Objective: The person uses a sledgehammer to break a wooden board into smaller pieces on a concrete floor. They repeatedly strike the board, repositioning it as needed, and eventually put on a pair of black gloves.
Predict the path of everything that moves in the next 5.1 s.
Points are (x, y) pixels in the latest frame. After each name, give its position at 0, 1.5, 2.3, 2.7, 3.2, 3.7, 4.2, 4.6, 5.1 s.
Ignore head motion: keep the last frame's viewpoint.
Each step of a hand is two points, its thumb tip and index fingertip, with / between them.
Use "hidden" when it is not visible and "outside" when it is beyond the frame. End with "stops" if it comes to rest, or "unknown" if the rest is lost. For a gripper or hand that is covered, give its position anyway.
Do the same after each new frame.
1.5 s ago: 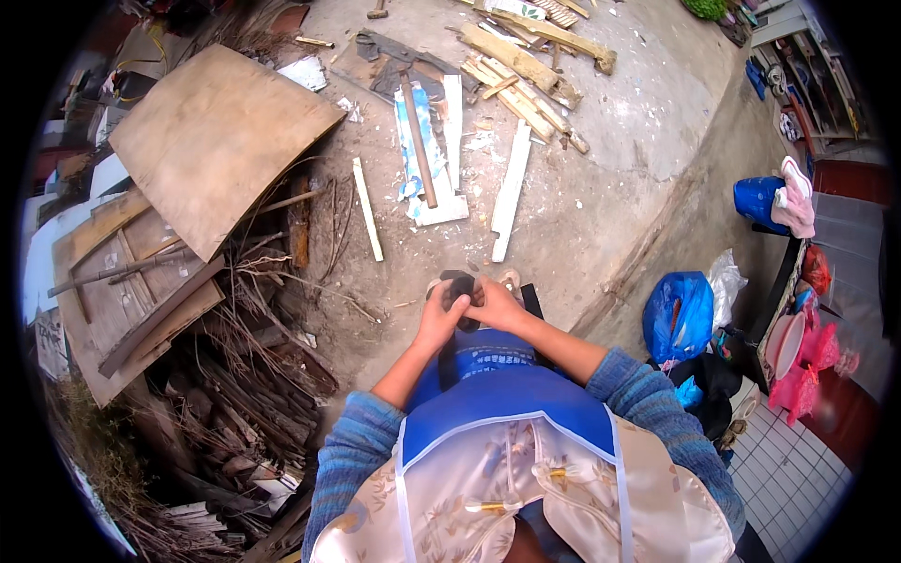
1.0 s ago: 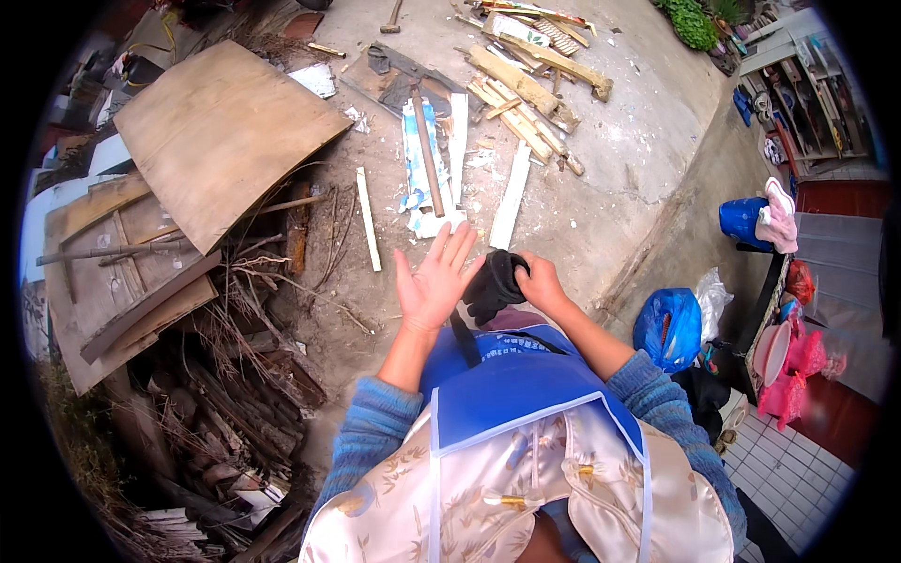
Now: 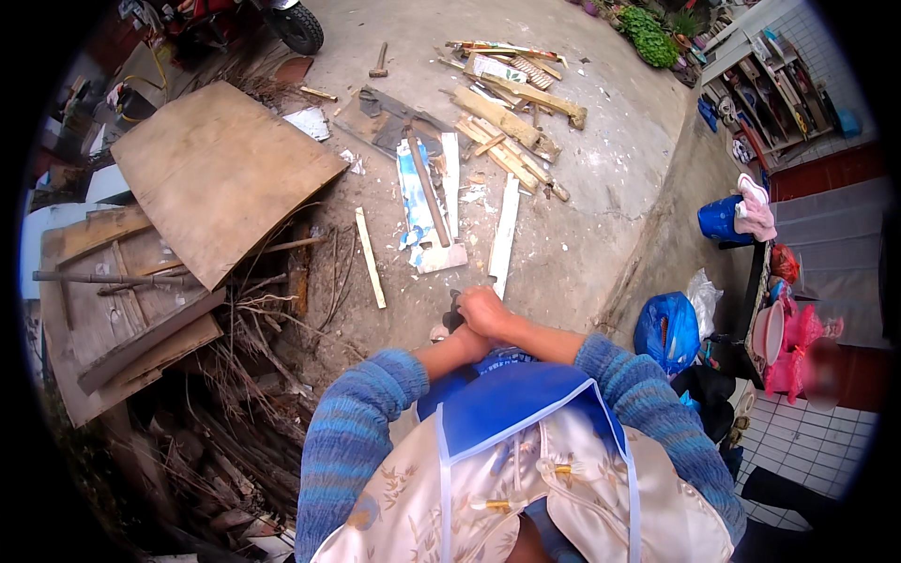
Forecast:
left hand: (487, 336)/(489, 333) (385, 212)/(448, 188) (421, 206)/(424, 194) (441, 115)/(484, 112) (456, 102)/(502, 110) (458, 102)/(515, 98) (423, 115)/(465, 85) (428, 158)/(454, 144) (417, 195)/(427, 200)
right hand: (464, 310)/(468, 308) (437, 305)/(438, 301) (445, 315)/(449, 312) (501, 151)/(496, 156) (494, 138)/(486, 147) (495, 126)/(487, 135) (489, 233)/(505, 188) (448, 268)/(453, 268) (440, 252)/(441, 259)

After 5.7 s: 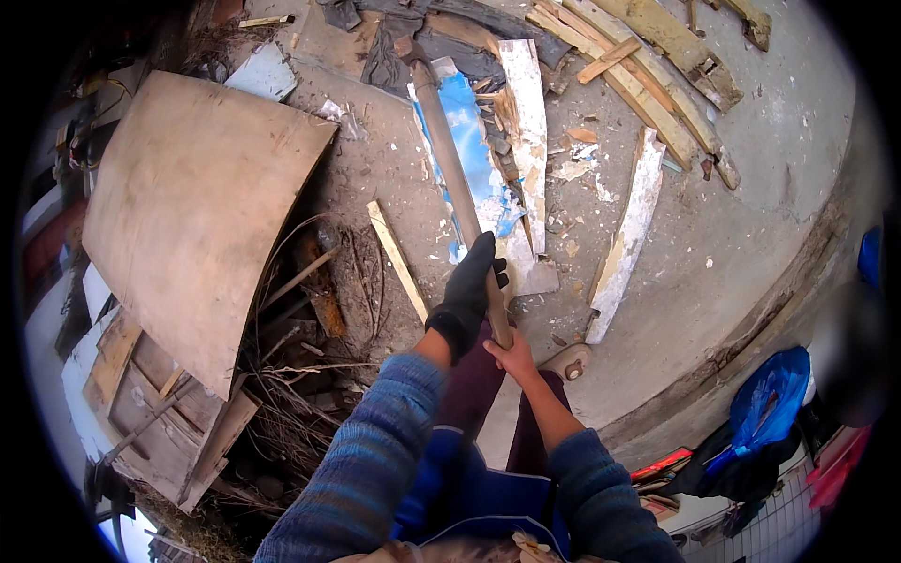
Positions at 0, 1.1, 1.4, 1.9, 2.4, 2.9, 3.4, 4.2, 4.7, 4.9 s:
long-handled sledgehammer: (455, 183) (507, 171) (457, 205) (473, 154) (465, 185) (464, 192) (467, 174) (507, 195) (497, 218) (465, 150)
left hand: (477, 242)/(482, 239) (541, 177)/(549, 190) (499, 276)/(508, 280) (572, 489)/(596, 458) (390, 216)/(389, 173) (501, 264)/(499, 267) (501, 220)/(508, 235) (544, 201)/(554, 205) (552, 251)/(555, 246) (513, 159)/(517, 159)
right hand: (484, 340)/(494, 337) (561, 329)/(565, 319) (502, 357)/(509, 349) (538, 439)/(564, 411) unknown

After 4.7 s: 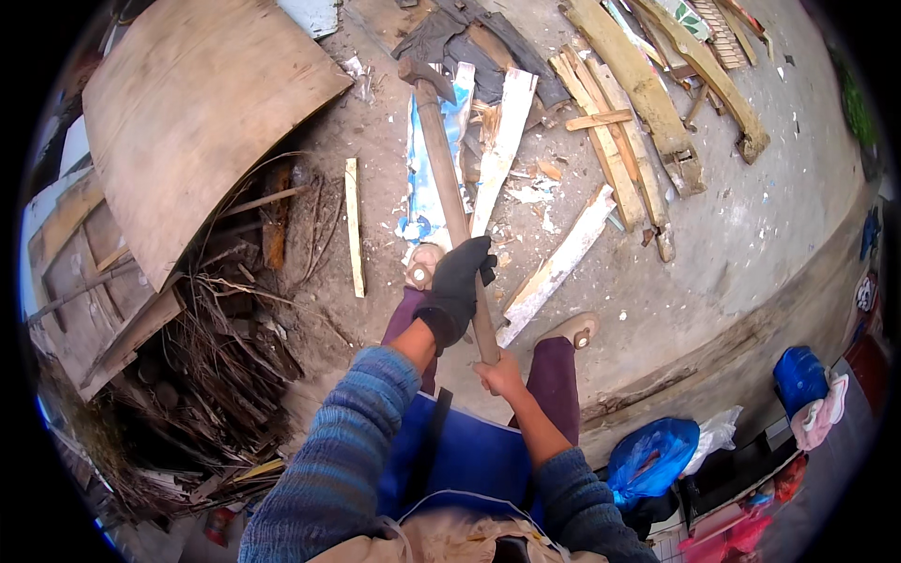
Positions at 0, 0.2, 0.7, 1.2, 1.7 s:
long-handled sledgehammer: (452, 204) (445, 143) (473, 235) (449, 131) (471, 144)
left hand: (485, 246)/(489, 244) (482, 165)/(485, 167) (508, 276)/(512, 273) (482, 149)/(487, 150) (506, 198)/(509, 197)
right hand: (475, 362)/(481, 363) (471, 287)/(476, 286) (519, 382)/(527, 372) (476, 285)/(482, 283) (483, 306)/(487, 302)

